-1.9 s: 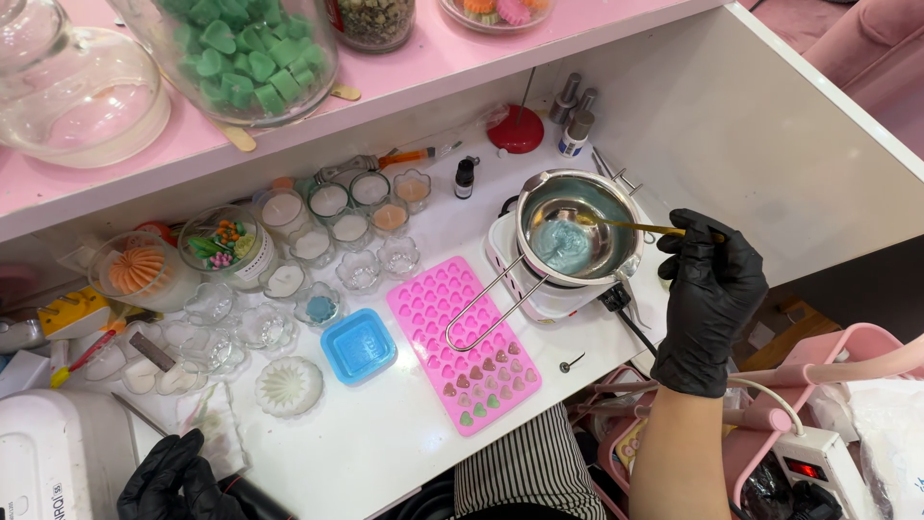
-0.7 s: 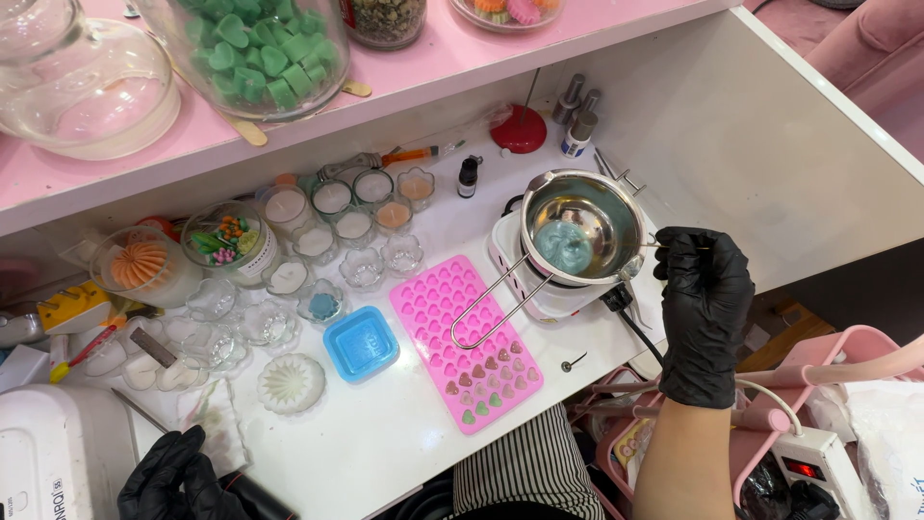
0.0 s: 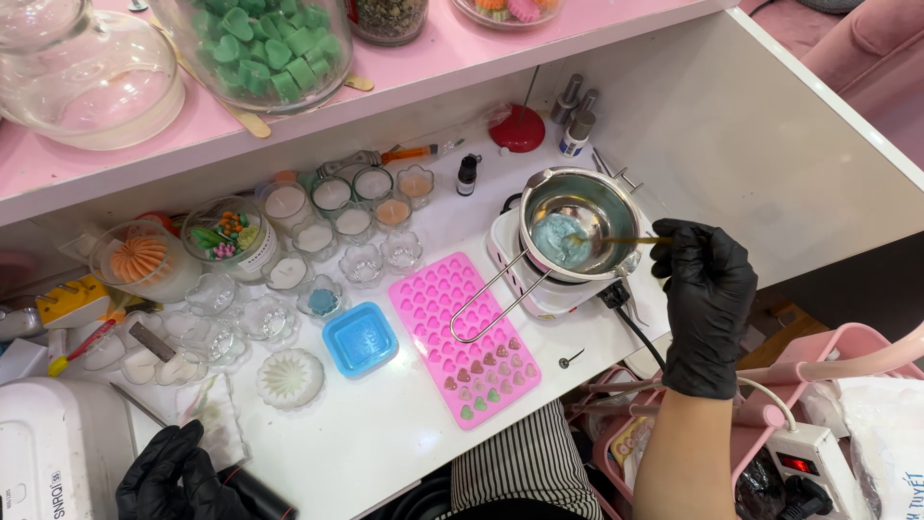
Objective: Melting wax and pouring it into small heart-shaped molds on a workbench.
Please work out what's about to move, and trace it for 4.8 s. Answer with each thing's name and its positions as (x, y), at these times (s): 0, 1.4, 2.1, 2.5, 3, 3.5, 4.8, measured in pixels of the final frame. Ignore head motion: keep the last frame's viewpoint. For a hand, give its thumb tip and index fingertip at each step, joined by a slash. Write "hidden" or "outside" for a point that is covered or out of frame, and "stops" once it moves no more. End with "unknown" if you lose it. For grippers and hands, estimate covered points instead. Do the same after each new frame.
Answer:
steel melting pot with wire handle: (577, 224) (577, 224) (577, 224) (577, 224) (577, 224) (581, 221) (508, 273)
long gold spoon: (630, 240) (609, 234) (609, 234) (609, 234) (609, 234) (609, 234) (545, 286)
left hand: (191, 453)/(195, 437) (197, 452)/(195, 435) (200, 445)/(197, 440) (222, 448)/(226, 440) (416, 316)/(414, 282) (482, 276)/(514, 271) (499, 387)/(517, 392)
right hand: (685, 228)/(668, 225) (677, 281)/(701, 259) (604, 299)/(628, 281) (650, 300)/(639, 283) (602, 299)/(624, 288) (598, 301)/(620, 286) (602, 292)/(612, 266)

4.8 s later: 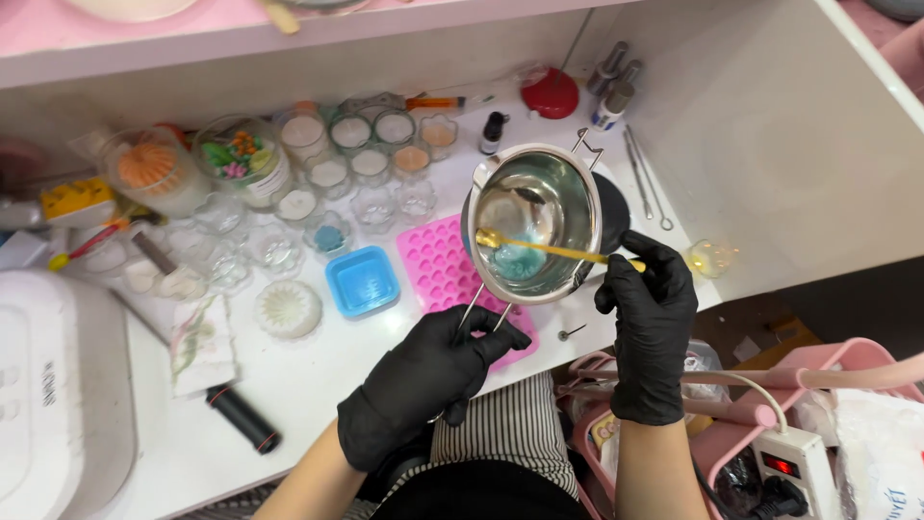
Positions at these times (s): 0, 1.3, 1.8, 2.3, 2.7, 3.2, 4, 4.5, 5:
steel melting pot with wire handle: (531, 224) (416, 282) (405, 285) (361, 284) (368, 285) (378, 287) (402, 293) (390, 291) (383, 288)
long gold spoon: (562, 251) (484, 295) (492, 296) (509, 309) (512, 313) (515, 311) (475, 308) (508, 313) (512, 314)
left hand: (505, 338)/(521, 346) (394, 409)/(398, 395) (388, 409)/(393, 393) (360, 408)/(367, 392) (365, 405)/(372, 394) (372, 406)/(377, 399) (385, 408)/(384, 403) (378, 407)/(378, 398) (376, 407)/(376, 397)
right hand: (620, 263)/(634, 239) (524, 288)/(508, 281) (536, 288)/(521, 283) (553, 301)/(537, 297) (553, 308)/(539, 302) (553, 307)/(539, 303) (515, 301)/(499, 295) (549, 309)/(537, 303) (551, 308)/(540, 302)

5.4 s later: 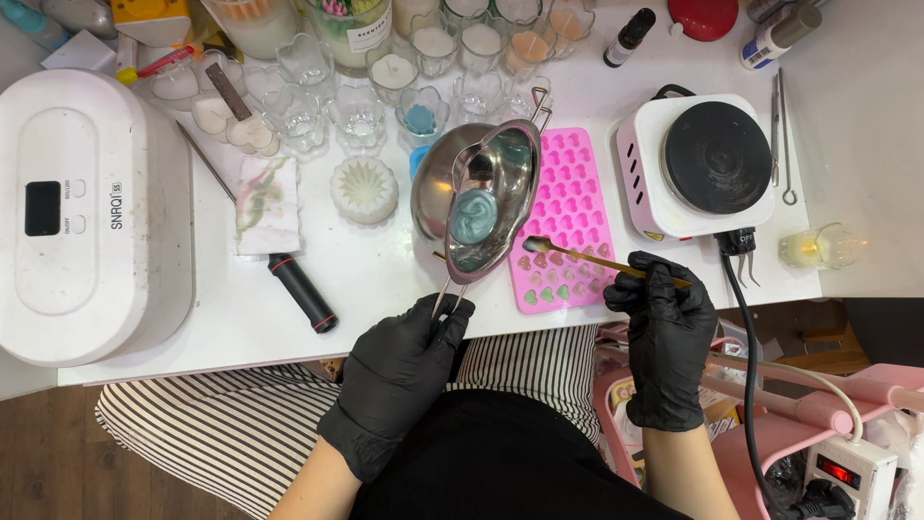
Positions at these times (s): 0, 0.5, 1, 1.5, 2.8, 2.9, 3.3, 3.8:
steel melting pot with wire handle: (478, 196) (485, 199) (503, 207) (477, 198) (480, 203) (483, 206) (483, 205) (473, 203)
long gold spoon: (608, 263) (614, 253) (577, 242) (598, 255) (593, 242) (579, 238) (562, 242) (604, 266)
right hand: (657, 273)/(640, 262) (669, 267)/(652, 254) (626, 246)/(605, 236) (655, 264)/(634, 252) (657, 254)/(633, 240) (629, 251)/(611, 235) (617, 249)/(594, 237) (657, 275)/(636, 263)

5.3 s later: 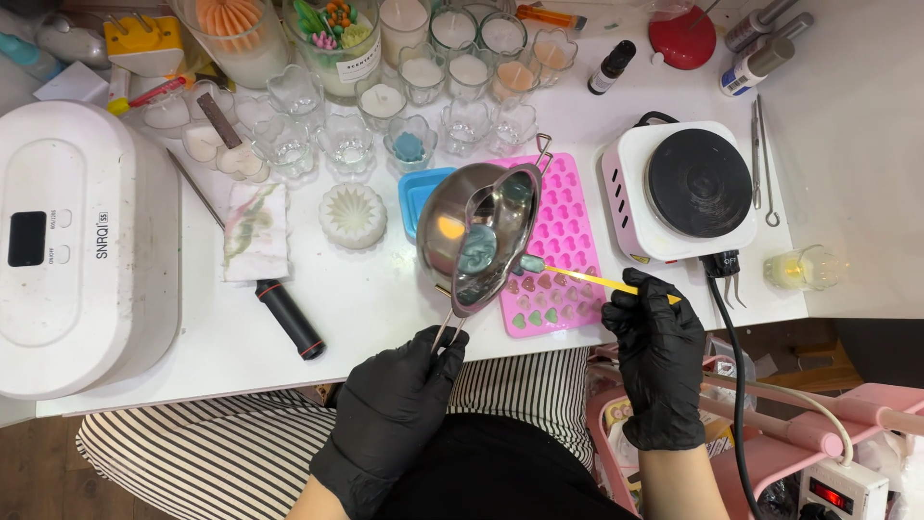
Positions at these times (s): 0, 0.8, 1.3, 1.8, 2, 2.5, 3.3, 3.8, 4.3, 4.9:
long gold spoon: (599, 280) (614, 287) (580, 264) (568, 270) (591, 276) (608, 290) (569, 261) (596, 270) (605, 288) (600, 269)
right hand: (656, 291)/(637, 278) (656, 302)/(644, 287) (628, 276)/(612, 261) (621, 278)/(601, 267) (646, 285)/(627, 274) (656, 302)/(641, 286) (615, 271)/(604, 256) (654, 280)/(634, 268) (648, 303)/(640, 287) (659, 285)/(644, 270)

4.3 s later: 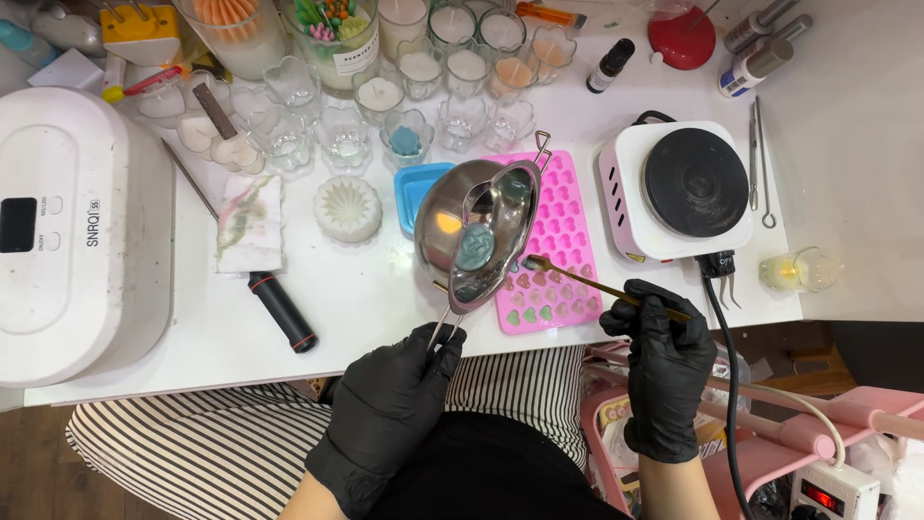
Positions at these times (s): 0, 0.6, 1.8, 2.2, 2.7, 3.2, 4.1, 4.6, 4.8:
steel melting pot with wire handle: (478, 231) (494, 227) (494, 223) (501, 225) (519, 227) (512, 226) (510, 222) (519, 226) (509, 224)
long gold spoon: (606, 289) (602, 269) (620, 290) (628, 288) (585, 267) (597, 278) (631, 273) (579, 267) (592, 269)
left hand: (452, 351)/(447, 339) (462, 350)/(460, 335) (464, 346)/(460, 330) (467, 348)/(465, 333) (477, 351)/(476, 335) (474, 347)/(470, 334) (471, 345)/(469, 333) (478, 348)/(473, 335) (470, 345)/(468, 332)
right hand: (649, 304)/(641, 288) (661, 286)/(645, 271) (671, 305)/(656, 293) (680, 304)/(668, 292) (631, 280)/(617, 263) (654, 291)/(634, 278) (690, 290)/(673, 274) (632, 276)/(610, 263) (652, 282)/(629, 267)

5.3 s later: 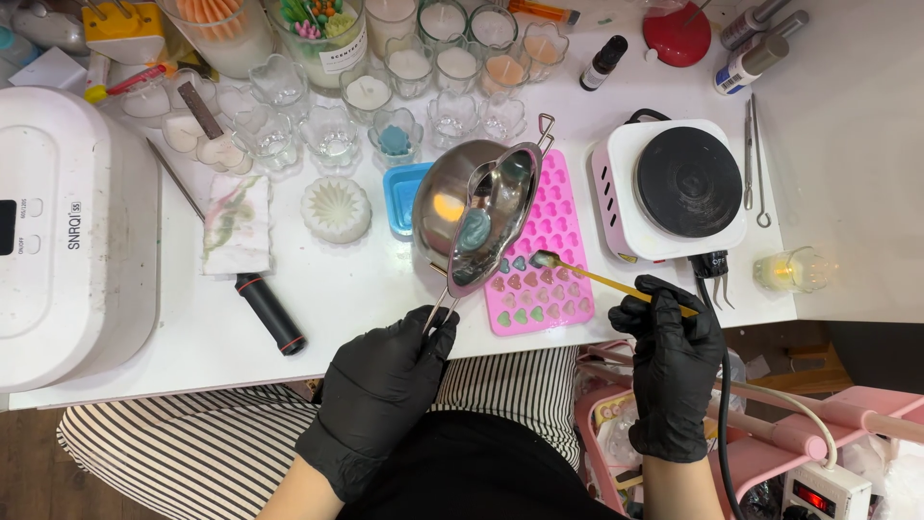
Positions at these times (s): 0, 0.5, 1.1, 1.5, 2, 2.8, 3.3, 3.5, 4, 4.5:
steel melting pot with wire handle: (478, 212) (488, 216) (525, 226) (520, 221) (512, 210) (531, 218) (527, 215) (521, 213) (516, 211) (527, 213)
long gold spoon: (614, 285) (614, 274) (584, 267) (610, 274) (626, 291) (598, 259) (601, 269) (623, 278) (630, 289) (615, 257)
left hand: (445, 338)/(446, 322) (455, 339)/(455, 324) (478, 347)/(476, 334) (477, 340)/(473, 332) (472, 327)/(468, 322) (484, 338)/(479, 326) (481, 335)/(479, 327) (479, 331)/(472, 322) (475, 328)/(469, 323) (482, 333)/(476, 323)
right hand: (665, 298)/(647, 286) (670, 293)/(654, 277) (632, 277)/(617, 263) (666, 289)/(647, 275) (666, 308)/(658, 291) (643, 271)/(630, 257) (655, 281)/(638, 268) (680, 292)/(660, 277) (673, 309)/(669, 294) (669, 276)/(653, 261)

